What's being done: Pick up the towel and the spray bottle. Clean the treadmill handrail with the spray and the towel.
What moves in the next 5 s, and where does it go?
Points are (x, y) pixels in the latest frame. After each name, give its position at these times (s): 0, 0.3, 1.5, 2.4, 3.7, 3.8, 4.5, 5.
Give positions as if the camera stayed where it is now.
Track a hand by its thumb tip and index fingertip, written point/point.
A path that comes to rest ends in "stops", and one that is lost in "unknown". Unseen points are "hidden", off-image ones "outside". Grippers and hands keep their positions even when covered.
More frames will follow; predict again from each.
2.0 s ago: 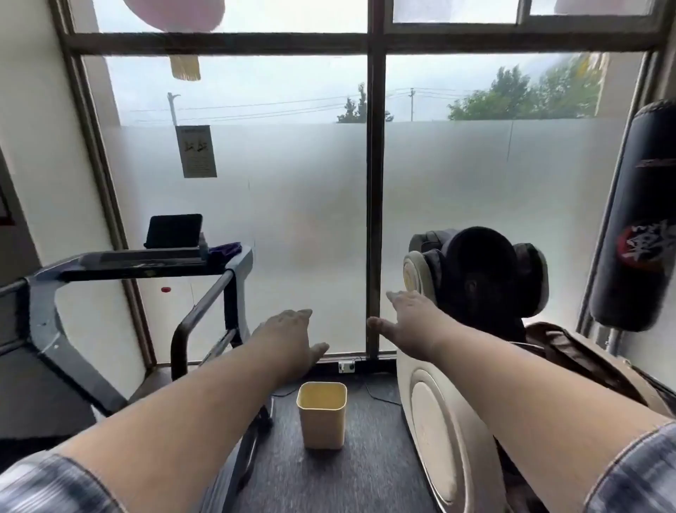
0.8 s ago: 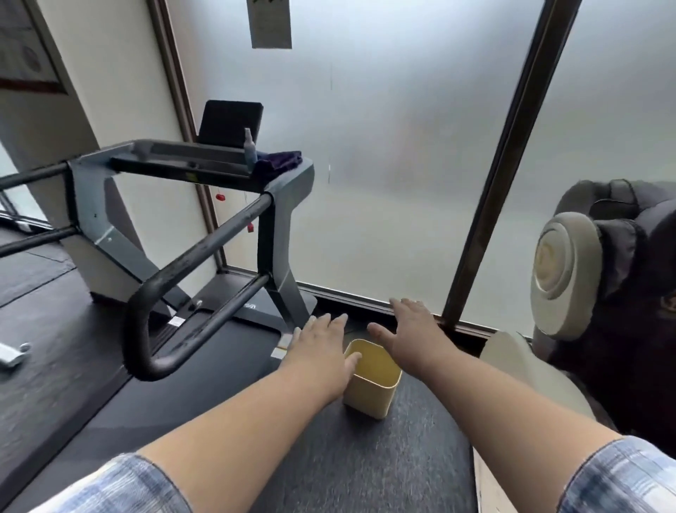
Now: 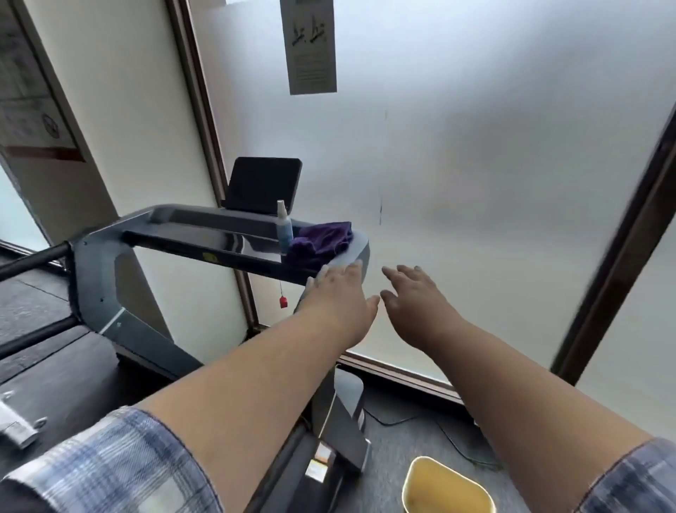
purple towel: (319, 243) (319, 243) (340, 215) (336, 240) (301, 254) (288, 257) (285, 377) (336, 344)
small spray bottle: (284, 231) (284, 231) (284, 231) (286, 230) (260, 227) (248, 231) (237, 334) (304, 375)
left hand: (377, 292)/(355, 258) (366, 257)/(347, 233) (334, 216)/(333, 217) (301, 224)/(276, 199) (276, 229)/(259, 185) (266, 233)/(249, 189) (269, 328)/(227, 274) (339, 364)/(298, 309)
right hand: (384, 289)/(385, 264) (371, 253)/(364, 235) (364, 230)/(350, 226) (354, 214)/(339, 218) (315, 217)/(285, 227) (306, 221)/(269, 233) (282, 315)/(234, 341) (342, 298)/(328, 305)

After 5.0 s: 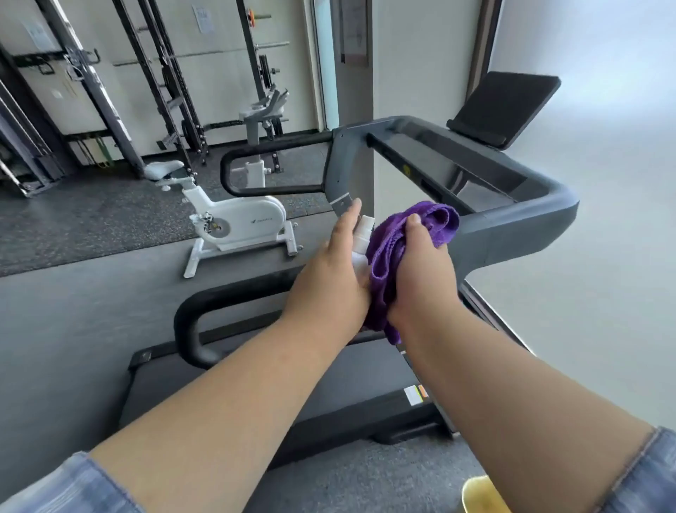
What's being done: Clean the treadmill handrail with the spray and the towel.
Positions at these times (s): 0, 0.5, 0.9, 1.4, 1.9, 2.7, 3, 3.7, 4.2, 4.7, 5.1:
purple towel: (393, 254) (455, 226) (413, 252) (376, 265) (391, 264) (371, 270) (323, 279) (244, 301) (202, 318) (222, 294) (193, 315)
small spray bottle: (359, 262) (382, 244) (353, 259) (338, 279) (326, 284) (300, 310) (298, 316) (202, 357) (134, 348) (110, 352) (123, 345)
left hand: (371, 261)/(357, 198) (389, 244)/(377, 196) (361, 259)/(342, 215) (343, 270)/(329, 238) (334, 272)/(311, 243) (308, 294)/(286, 264) (305, 300)/(282, 272) (212, 339)/(183, 314) (146, 333)/(127, 305) (124, 339)/(111, 313) (137, 330)/(125, 303)
right hand: (410, 213)/(403, 217) (408, 216)/(407, 211) (382, 229)/(378, 204) (364, 268)/(353, 225) (385, 266)/(375, 235) (361, 275)/(359, 243) (315, 288)/(322, 255) (236, 304)/(256, 276) (184, 305)/(189, 282) (161, 329)/(179, 318) (190, 297)/(207, 290)

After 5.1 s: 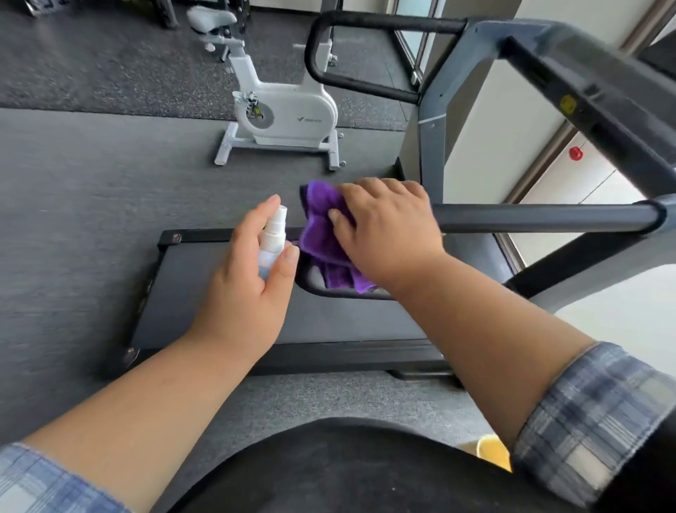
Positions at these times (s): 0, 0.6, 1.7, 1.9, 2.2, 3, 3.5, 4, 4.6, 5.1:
purple towel: (330, 235) (342, 241) (524, 234) (534, 230) (476, 216) (540, 222) (563, 226) (580, 235) (477, 218) (358, 221)
small spray bottle: (269, 260) (298, 268) (387, 276) (440, 275) (545, 276) (653, 307) (675, 320) (651, 317) (537, 287) (394, 299)
left hand: (289, 246)/(277, 203) (322, 257)/(311, 206) (408, 270)/(413, 227) (454, 270)/(470, 213) (554, 265)/(573, 219) (632, 300)/outside (673, 312)/outside (648, 311)/outside (552, 280)/(549, 227) (418, 291)/(406, 237)
right hand: (336, 212)/(347, 206) (322, 233)/(334, 201) (538, 204)/(540, 205) (550, 192)/(546, 203) (469, 242)/(483, 205) (539, 241)/(544, 193) (563, 242)/(574, 200) (579, 248)/(585, 193) (477, 227)/(488, 204) (359, 239)/(371, 202)

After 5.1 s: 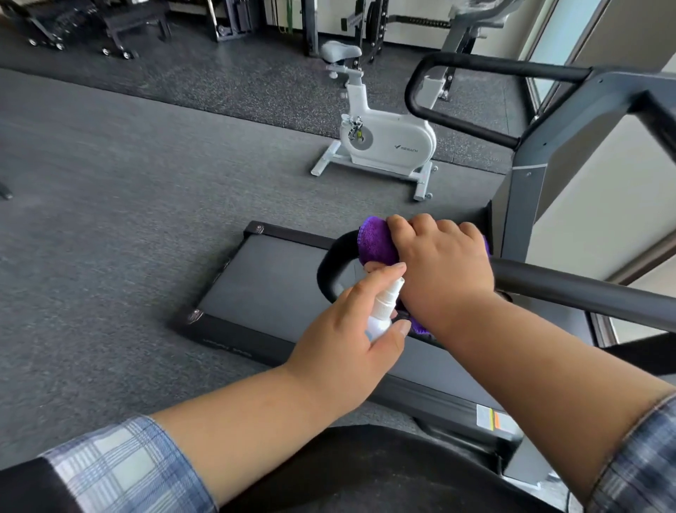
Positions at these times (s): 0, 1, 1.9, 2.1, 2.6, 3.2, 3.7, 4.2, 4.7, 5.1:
purple towel: (382, 248) (311, 274) (364, 268) (368, 241) (392, 251) (581, 307) (636, 322) (645, 325) (606, 303) (519, 283)
small spray bottle: (378, 326) (255, 337) (276, 340) (288, 331) (385, 331) (552, 355) (610, 379) (641, 401) (627, 415) (560, 405)
left hand: (407, 327)/(404, 270) (277, 323)/(257, 283) (306, 329)/(291, 285) (317, 323)/(309, 279) (408, 330)/(426, 290) (567, 360)/(615, 316) (621, 378)/outside (630, 394)/outside (637, 414)/(667, 363) (572, 399)/(607, 356)
right hand: (377, 264)/(400, 233) (313, 279)/(315, 261) (309, 299)/(306, 268) (322, 272)/(318, 255) (393, 271)/(408, 227) (578, 290)/(591, 277) (657, 295)/(658, 293) (652, 312)/(650, 289) (599, 311)/(627, 287) (514, 290)/(537, 267)

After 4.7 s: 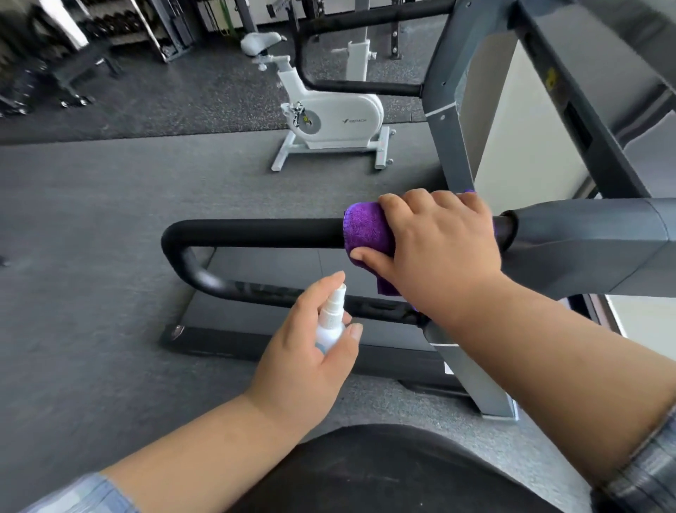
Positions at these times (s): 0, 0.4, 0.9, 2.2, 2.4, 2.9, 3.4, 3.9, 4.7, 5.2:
purple towel: (372, 237) (298, 238) (194, 238) (182, 305) (220, 298) (370, 321) (443, 345) (434, 337) (278, 321) (261, 320)
small spray bottle: (328, 335) (281, 340) (140, 337) (47, 293) (95, 258) (349, 235) (437, 222) (346, 229) (182, 249) (175, 245)
left hand: (358, 332)/(350, 282) (314, 332)/(300, 289) (174, 328)/(150, 282) (89, 286)/(48, 234) (143, 249)/(86, 195) (374, 236)/(391, 179) (445, 234)/(463, 194) (369, 232)/(376, 185) (202, 245)/(195, 206) (196, 239)/(186, 197)
right hand: (355, 246)/(397, 217) (283, 247)/(321, 219) (174, 243)/(215, 219) (168, 301)/(170, 276) (202, 295)/(221, 263) (361, 317)/(388, 274) (442, 343)/(451, 293) (432, 328)/(437, 287) (273, 318)/(281, 278) (259, 317)/(269, 275)

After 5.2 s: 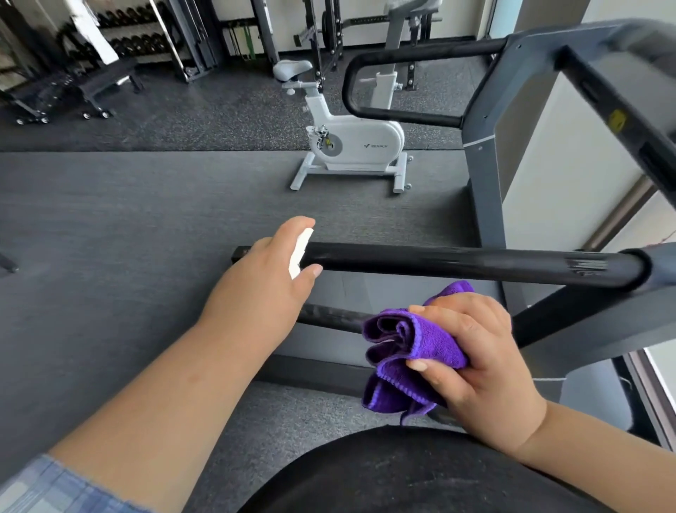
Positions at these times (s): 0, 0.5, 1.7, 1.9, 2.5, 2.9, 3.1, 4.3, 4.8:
purple towel: (410, 351) (634, 267) (406, 268) (436, 280) (306, 271) (306, 269) (252, 271) (243, 282) (271, 267)
small spray bottle: (295, 267) (432, 270) (384, 317) (373, 320) (215, 322) (173, 322) (166, 320) (156, 319) (121, 348)
left hand: (315, 261)/(308, 219) (456, 267)/(452, 215) (391, 312)/(369, 256) (382, 306)/(355, 254) (252, 319)/(203, 262) (206, 316)/(165, 273) (198, 315)/(155, 262) (187, 312)/(153, 267) (158, 338)/(115, 296)
right hand: (411, 349)/(412, 305) (649, 244)/(657, 199) (399, 282)/(421, 238) (425, 290)/(430, 227) (287, 274)/(308, 230) (282, 266)/(318, 230) (234, 269)/(266, 240) (235, 287)/(250, 257) (229, 288)/(253, 263)

